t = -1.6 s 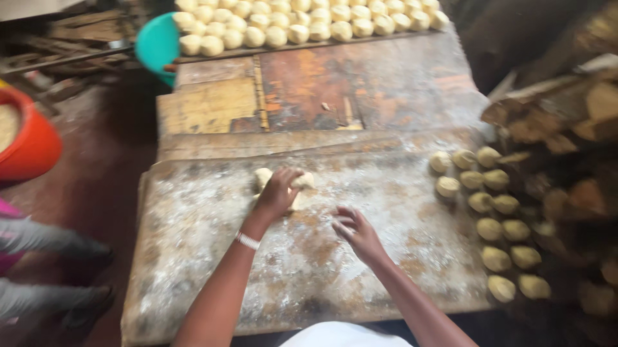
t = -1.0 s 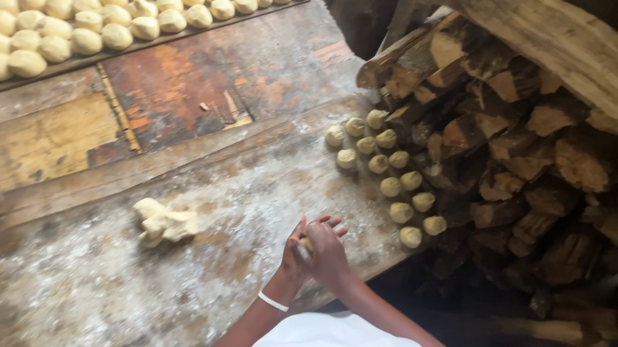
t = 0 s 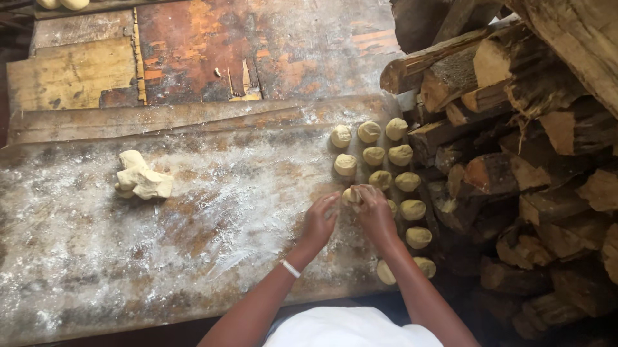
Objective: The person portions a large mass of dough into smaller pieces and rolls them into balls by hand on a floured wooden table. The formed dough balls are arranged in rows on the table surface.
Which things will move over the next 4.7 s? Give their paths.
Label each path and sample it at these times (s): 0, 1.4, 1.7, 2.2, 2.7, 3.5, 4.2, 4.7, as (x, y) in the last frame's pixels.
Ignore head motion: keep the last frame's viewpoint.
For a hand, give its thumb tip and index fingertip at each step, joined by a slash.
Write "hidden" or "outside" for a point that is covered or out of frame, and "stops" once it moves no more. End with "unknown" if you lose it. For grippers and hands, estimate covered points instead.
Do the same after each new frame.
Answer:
dough ball: (351, 197) (359, 186) stops
dough ball: hidden hidden (156, 245) (339, 231) (356, 217) (354, 219) stops
lump of dough: (142, 177) (154, 233) (148, 223) (198, 215) (222, 216) (226, 219) (252, 238) (234, 238)
left hand: (335, 214)/(337, 196) (141, 239)/(151, 218) (138, 236)/(164, 215) (204, 231)/(197, 207) (229, 235)/(214, 207) (233, 237)/(221, 209) (252, 253)/(246, 227) (235, 245)/(229, 224)
right hand: (354, 205)/(354, 187) (196, 244)/(187, 203) (191, 257)/(196, 229) (347, 243)/(359, 222) (366, 225)/(365, 210) (367, 222)/(361, 209) (270, 236)/(271, 228) (277, 240)/(280, 231)

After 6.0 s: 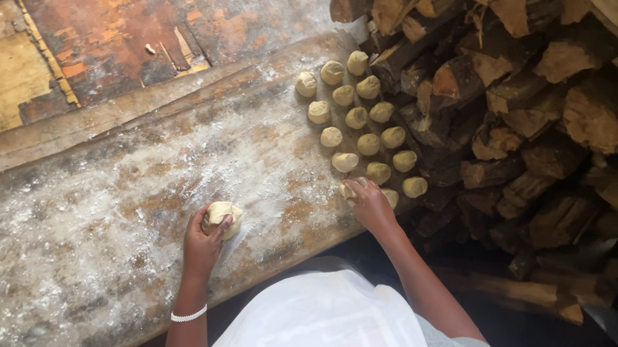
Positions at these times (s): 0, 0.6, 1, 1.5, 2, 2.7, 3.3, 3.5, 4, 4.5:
dough ball: hidden hidden (279, 220) (360, 216) stops
dough ball: hidden hidden hidden hidden hidden hidden hidden hidden (268, 198) (274, 105)
lump of dough: (224, 218) (233, 216) (234, 232) (229, 228) (218, 234) (228, 241) (284, 267) (268, 262) (201, 248) (190, 213)
left hand: (228, 219)/(219, 207) (226, 218)/(231, 204) (228, 230)/(235, 216) (230, 226)/(233, 213) (218, 232)/(221, 219) (228, 237)/(230, 224) (287, 266)/(289, 245) (274, 279)/(276, 254) (211, 246)/(219, 230) (191, 218)/(195, 197)
right hand: (350, 203)/(343, 183) (298, 229)/(297, 207) (280, 232)/(280, 219) (356, 226)/(359, 209) (362, 223)/(356, 207) (364, 226)/(363, 214) (299, 272)/(278, 238) (277, 261)/(265, 235) (275, 190)/(265, 193) (273, 113)/(269, 95)

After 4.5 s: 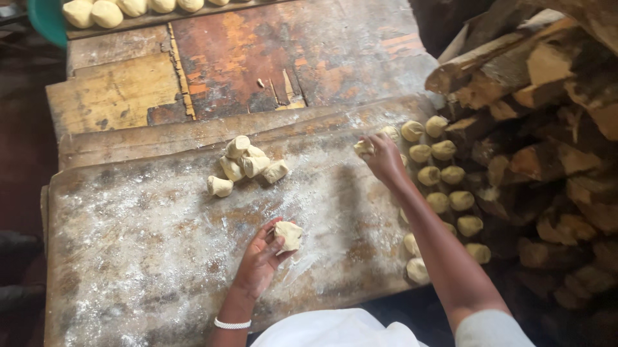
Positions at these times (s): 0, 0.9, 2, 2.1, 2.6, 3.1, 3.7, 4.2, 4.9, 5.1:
lump of dough: (287, 235) (326, 223) (368, 168) (369, 166) (373, 166) (373, 166) (365, 167) stops
dough ball: (275, 172) (275, 172) (283, 171) (284, 169) (329, 214) (378, 200) stops
left hand: (283, 240)/(282, 219) (311, 235)/(307, 215) (292, 180)/(281, 157) (291, 176)/(281, 156) (323, 210)/(328, 204) (325, 219)/(333, 214) (317, 217)/(324, 214) (294, 191)/(296, 185) (255, 168)/(261, 160) (245, 178)/(246, 165)
right hand: (362, 154)/(362, 138) (335, 233)/(308, 204) (361, 181)/(370, 152) (356, 182)/(367, 164) (331, 232)/(335, 203) (376, 206)/(375, 192) (367, 171)/(365, 160) (377, 199)/(369, 190) (371, 206)/(369, 200) (335, 230)/(332, 226)

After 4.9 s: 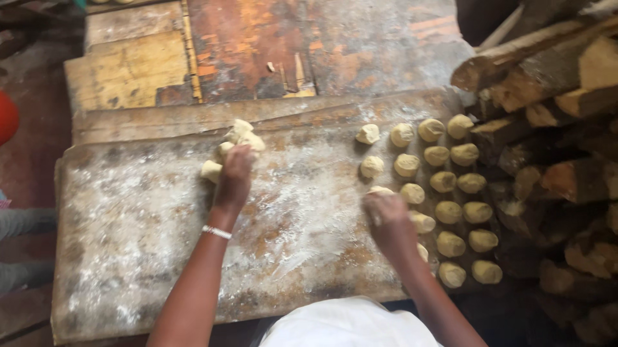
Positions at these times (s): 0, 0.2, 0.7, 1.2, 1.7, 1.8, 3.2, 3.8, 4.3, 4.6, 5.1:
dough ball: hidden hidden (275, 222) (358, 244) (376, 232) (377, 233) (371, 231) (363, 238) stops
dough ball: hidden hidden (253, 216) (279, 245) (290, 246) (290, 249) (290, 292) (323, 296) (367, 262) (359, 265) (369, 266)
dough ball: hidden hidden (242, 161) (242, 161) (242, 161) (242, 161) (242, 161) (242, 161) (242, 161) (242, 161) (261, 173)
left hand: (247, 156)/(253, 148) (233, 167)/(234, 154) (237, 216)/(244, 199) (279, 246)/(281, 225) (296, 248)/(292, 229) (296, 249)/(293, 229) (293, 295)/(307, 272) (307, 287)/(320, 258) (284, 262)/(293, 251) (256, 229)/(259, 220) (268, 181)/(256, 160)
right hand: (363, 209)/(362, 202) (320, 232)/(317, 227) (267, 236)/(267, 204) (358, 247)/(358, 234) (387, 247)/(374, 224) (387, 247)/(373, 224) (364, 232)/(378, 217) (320, 299)/(319, 283) (362, 270)/(371, 251) (352, 269)/(363, 250) (320, 286)/(323, 278)

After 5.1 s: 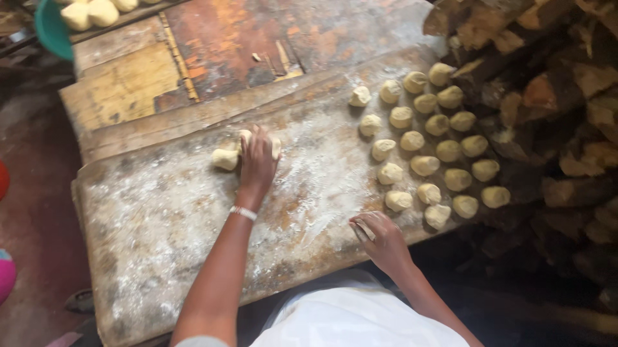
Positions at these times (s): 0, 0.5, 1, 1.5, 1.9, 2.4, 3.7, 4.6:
dough ball: (273, 147) (367, 223) (399, 222) (401, 215) (403, 217) stops
dough ball: (245, 140) (245, 140) (245, 140) (236, 135) (296, 157) (335, 104) (323, 101) (323, 101)
dough ball: (224, 159) (224, 159) (224, 159) (224, 159) (224, 159) (224, 159) (302, 182) (336, 133)
left hand: (282, 153)/(267, 135) (341, 246)/(328, 201) (308, 226)/(312, 218) (249, 141)/(224, 129) (293, 161)/(292, 168) (283, 178)/(276, 167) (301, 180)/(298, 173) (278, 186)/(281, 184)
right hand: (354, 227)/(354, 221) (356, 229)/(358, 216) (399, 231)/(403, 212) (391, 216)/(398, 204) (337, 187)/(341, 159) (332, 105)/(333, 104) (304, 190)/(295, 176) (334, 134)/(332, 123)

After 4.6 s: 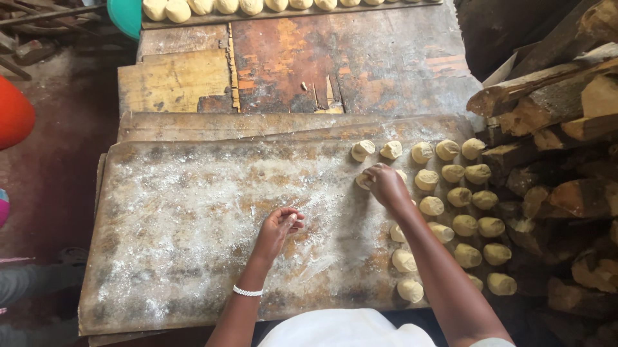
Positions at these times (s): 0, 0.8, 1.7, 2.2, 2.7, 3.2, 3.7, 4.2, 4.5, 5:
dough ball: hidden hidden hidden hidden hidden hidden (318, 219) (331, 232) (378, 211) (371, 206)
piece of dough: hidden hidden hidden hidden hidden (271, 149) (301, 224) (297, 235) (272, 235) (281, 246)
left hand: (294, 216)/(298, 214) (262, 206)/(267, 206) (221, 234)/(229, 223) (202, 236)/(208, 228) (178, 230)/(183, 223) (280, 163)/(264, 141) (313, 244)/(304, 207) (301, 236)/(301, 226) (280, 236)/(278, 223) (291, 251)/(288, 236)
right hand: (363, 181)/(364, 170) (400, 166)/(400, 170) (366, 269)/(376, 245) (352, 261)/(351, 238) (319, 245)/(318, 231) (317, 252)/(316, 238) (312, 224)/(311, 217) (333, 231)/(330, 227) (369, 225)/(380, 207) (381, 208)/(374, 198)

